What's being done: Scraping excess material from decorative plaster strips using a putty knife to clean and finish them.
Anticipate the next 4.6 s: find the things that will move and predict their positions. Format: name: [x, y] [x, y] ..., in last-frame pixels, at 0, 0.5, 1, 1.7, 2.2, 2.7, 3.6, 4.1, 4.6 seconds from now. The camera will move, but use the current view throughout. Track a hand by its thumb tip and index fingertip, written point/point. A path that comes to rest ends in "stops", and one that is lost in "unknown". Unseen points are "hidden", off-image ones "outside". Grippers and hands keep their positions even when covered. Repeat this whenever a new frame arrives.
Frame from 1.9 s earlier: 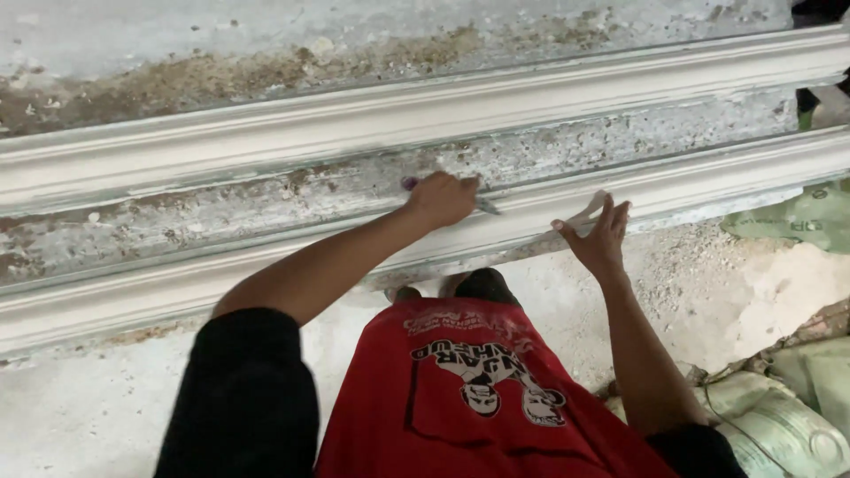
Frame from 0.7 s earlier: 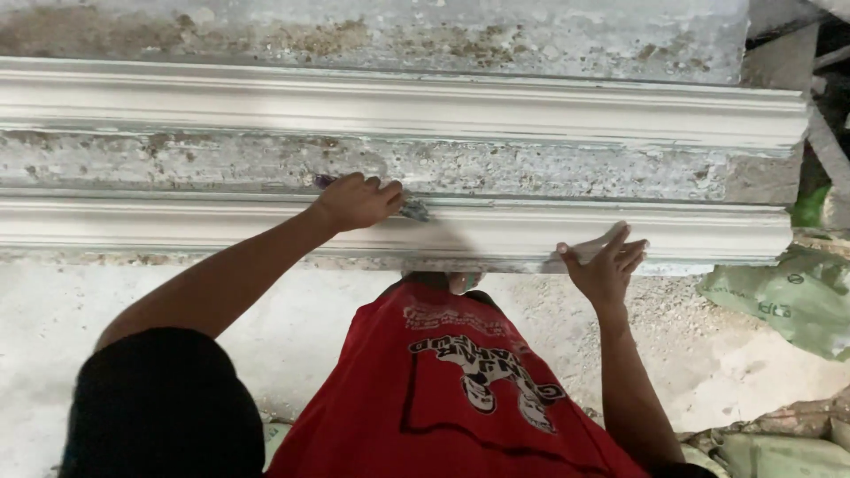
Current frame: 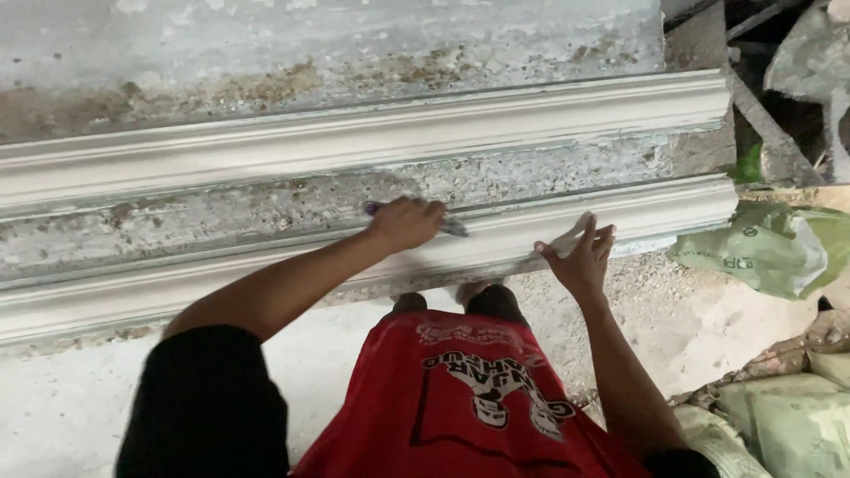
putty knife with purple handle: [422, 219] [563, 216] [508, 242] [595, 244] [612, 241] [647, 232] [650, 199] [636, 193] [610, 200]
left hand: [438, 221]/[433, 213] [564, 220]/[562, 210] [531, 249]/[525, 234] [615, 250]/[602, 236] [630, 244]/[618, 233] [659, 238]/[651, 224] [663, 199]/[654, 171] [639, 199]/[643, 169] [603, 216]/[602, 209]
right hand: [536, 250]/[597, 217] [553, 272]/[609, 233] [682, 264]/[724, 249] [677, 263]/[706, 256] [680, 263]/[707, 251] [686, 261]/[710, 250] [678, 259]/[710, 245] [674, 254]/[702, 243] [696, 241]/[716, 228]

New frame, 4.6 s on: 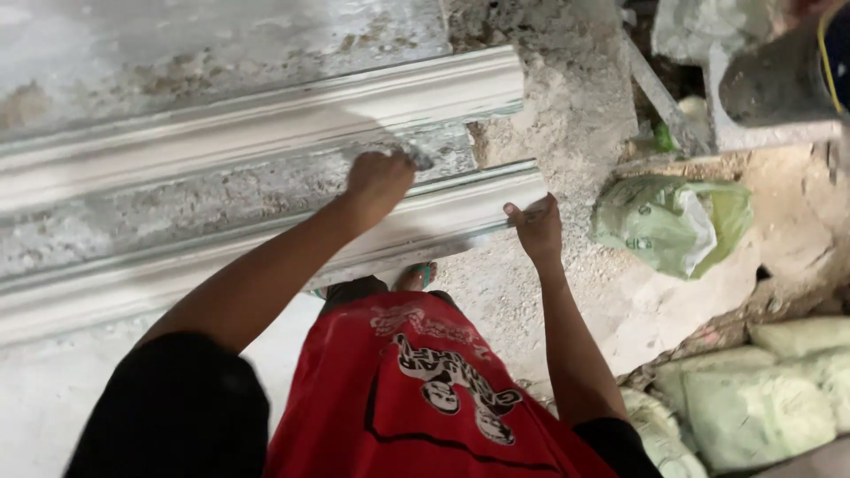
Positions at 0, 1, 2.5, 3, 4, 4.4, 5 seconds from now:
putty knife with purple handle: [401, 161] outside outside outside outside outside outside
left hand: [394, 179]/[396, 171] outside outside outside outside outside outside
right hand: [502, 206]/[533, 194] [17, 377]/[8, 379] outside outside outside outside outside

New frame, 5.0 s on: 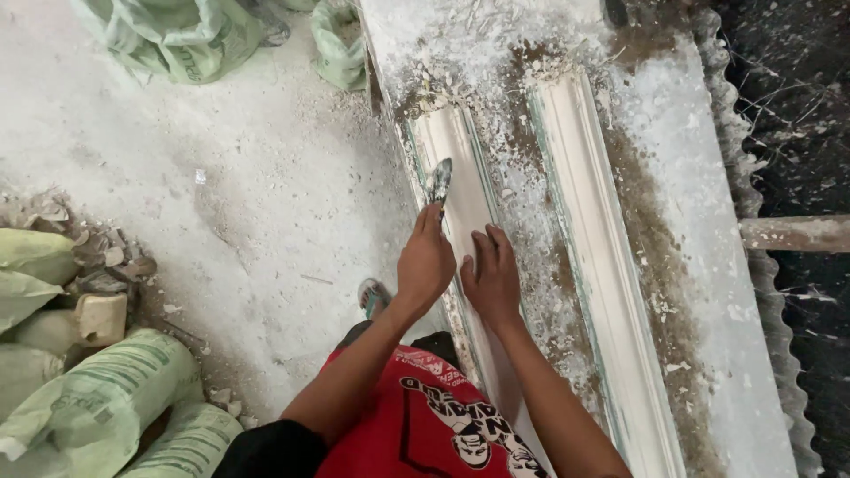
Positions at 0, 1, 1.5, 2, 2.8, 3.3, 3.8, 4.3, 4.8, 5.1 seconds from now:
putty knife with purple handle: [437, 195] [424, 215] [466, 348] [468, 345] [460, 312] [360, 355] [427, 264] [480, 241] [492, 253] [493, 263]
left hand: [437, 232]/[435, 201] [427, 262]/[420, 226] [468, 393]/[461, 354] [477, 380]/[468, 349] [465, 346]/[457, 315] [368, 362]/[360, 345] [397, 266]/[414, 251] [455, 227]/[473, 237] [466, 235]/[474, 246] [467, 245]/[476, 256]
right hand: [470, 261]/[478, 236] [473, 267]/[480, 242] [488, 341]/[494, 315] [486, 371]/[497, 346] [489, 377]/[501, 352] [472, 358]/[494, 334] [491, 338]/[520, 327] [497, 465]/outside [518, 455]/outside [525, 449]/outside

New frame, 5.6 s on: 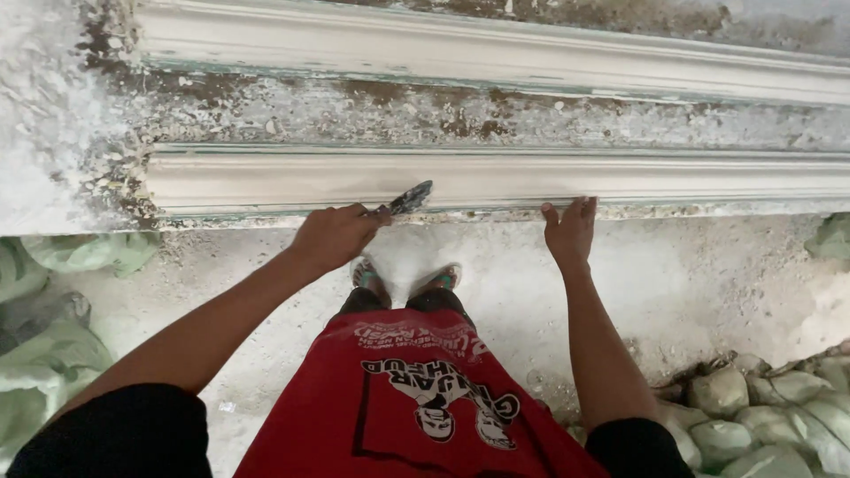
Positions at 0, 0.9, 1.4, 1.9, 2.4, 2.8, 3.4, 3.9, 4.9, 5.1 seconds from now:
putty knife with purple handle: [393, 207] [440, 201] [529, 202] [614, 208] [690, 210] [699, 209] [778, 218] [827, 215] outside outside
left hand: [368, 230]/[382, 217] [425, 221]/[437, 213] [512, 220]/[516, 217] [607, 225]/[609, 222] [673, 231]/[669, 230] [685, 227]/[681, 226] [771, 235]/[770, 229] [823, 230]/[818, 225] outside outside
right hand: [544, 206]/[584, 197] [562, 220]/[578, 194] [567, 229]/[580, 199] [625, 234]/[654, 206] [712, 228]/[741, 208] [733, 233]/[763, 209] [762, 242]/[789, 218] [821, 236]/[839, 220] outside outside

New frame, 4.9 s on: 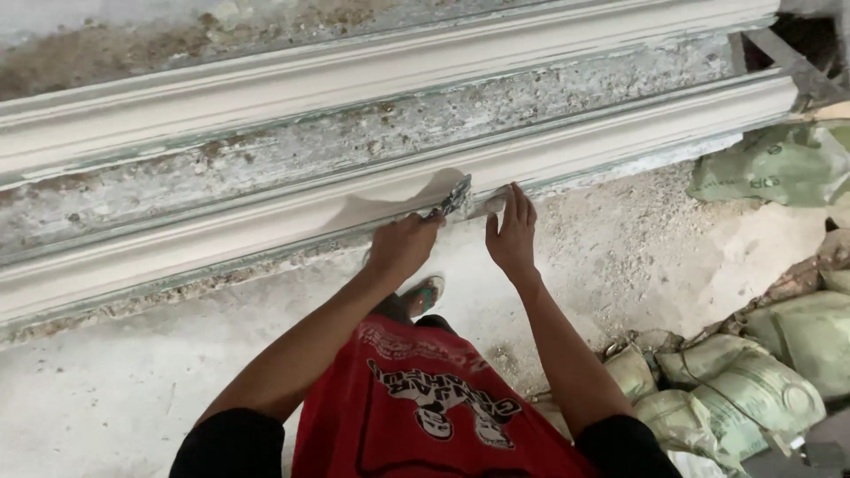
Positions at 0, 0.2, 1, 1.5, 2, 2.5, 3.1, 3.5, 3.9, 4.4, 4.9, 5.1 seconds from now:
putty knife with purple handle: [444, 207] [435, 212] [598, 183] [604, 184] [657, 176] [695, 176] [735, 183] [749, 184] [781, 180] [794, 180] [831, 171] [847, 164]
left hand: [426, 234]/[436, 221] [426, 235]/[436, 223] [588, 205]/[595, 194] [595, 204]/[601, 195] [645, 198]/[654, 186] [688, 197]/[689, 188] [725, 206]/[730, 195] [736, 209]/[738, 202] [769, 205]/[775, 195] [797, 196]/[798, 186] [832, 189]/[826, 184] outside/[839, 178]
right hand: [494, 215]/[510, 187] [509, 214]/[527, 189] [622, 199]/[648, 171] [671, 188]/[700, 156] [712, 187]/[736, 155] [742, 185]/[761, 157] [799, 181]/[830, 158] [802, 175]/[830, 154] [805, 174]/[837, 153] [803, 176]/[832, 154] [812, 180]/[807, 160] [802, 184]/[798, 164]

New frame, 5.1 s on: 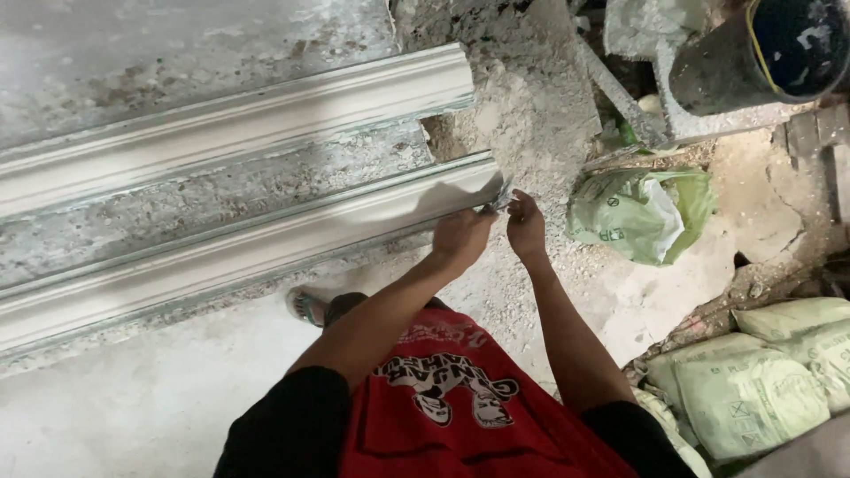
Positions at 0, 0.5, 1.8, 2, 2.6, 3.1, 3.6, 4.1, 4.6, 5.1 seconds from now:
putty knife with purple handle: [490, 206] [430, 134] outside outside outside outside outside outside outside outside
left hand: [488, 222]/[487, 219] [418, 145]/[424, 135] outside outside outside outside outside outside outside outside
right hand: [516, 215]/[515, 193] [542, 227]/[549, 215] outside outside outside outside outside outside outside outside

